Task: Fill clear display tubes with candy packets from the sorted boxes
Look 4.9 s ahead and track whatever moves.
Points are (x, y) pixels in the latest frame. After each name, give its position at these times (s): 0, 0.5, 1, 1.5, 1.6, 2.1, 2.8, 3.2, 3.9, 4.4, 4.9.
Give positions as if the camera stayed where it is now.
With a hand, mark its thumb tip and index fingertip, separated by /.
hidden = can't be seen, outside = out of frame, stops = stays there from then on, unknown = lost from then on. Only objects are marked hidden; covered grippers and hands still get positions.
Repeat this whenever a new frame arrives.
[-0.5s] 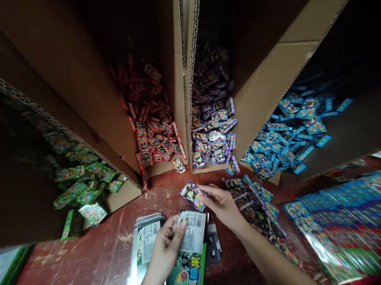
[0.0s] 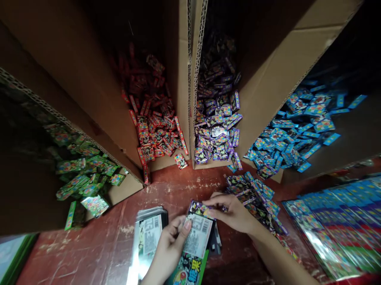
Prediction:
clear display sleeve with green printed card: (194, 249) (180, 240) (169, 243) (171, 263) (170, 268) (152, 259) (157, 257) (168, 267) (173, 263) (174, 265) (174, 278)
red candy packet: (180, 161) (178, 159) (190, 178) (174, 213) (170, 220) hidden hidden hidden hidden hidden hidden
green candy packet: (95, 205) (95, 205) (95, 205) (95, 205) (95, 205) (95, 205) (166, 189) (177, 198) (194, 181) (178, 214) (177, 230)
left hand: (192, 223)/(197, 220) (172, 216)/(177, 213) (162, 221)/(168, 219) (164, 238)/(171, 231) (161, 241)/(168, 234) (141, 247)/(151, 242) (149, 237)/(158, 232) (161, 239)/(167, 236) (166, 235)/(171, 233) (167, 238)/(169, 241) (166, 250)/(163, 230)
right hand: (207, 212)/(201, 206) (175, 169)/(174, 162) (189, 182)/(194, 177) (167, 202)/(161, 200) (164, 215)/(154, 208) (105, 219)/(107, 210) (162, 192)/(165, 195) (178, 203)/(179, 192) (193, 185)/(200, 173) (169, 214)/(166, 207) (174, 239)/(167, 229)

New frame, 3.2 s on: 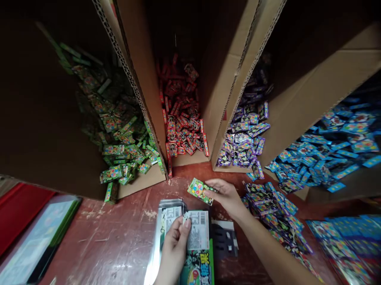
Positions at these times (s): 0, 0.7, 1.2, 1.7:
clear display sleeve with green printed card: (197, 246) (201, 244) (202, 246) (202, 257)
green candy packet: (201, 191) (219, 178) (202, 205) (203, 218)
left hand: (192, 221)/(194, 221) (195, 219)/(197, 220) (196, 221)/(196, 227) (196, 231)/(190, 216)
right hand: (205, 194)/(206, 185) (223, 180)/(228, 171) (198, 202)/(194, 195) (204, 223)/(197, 214)

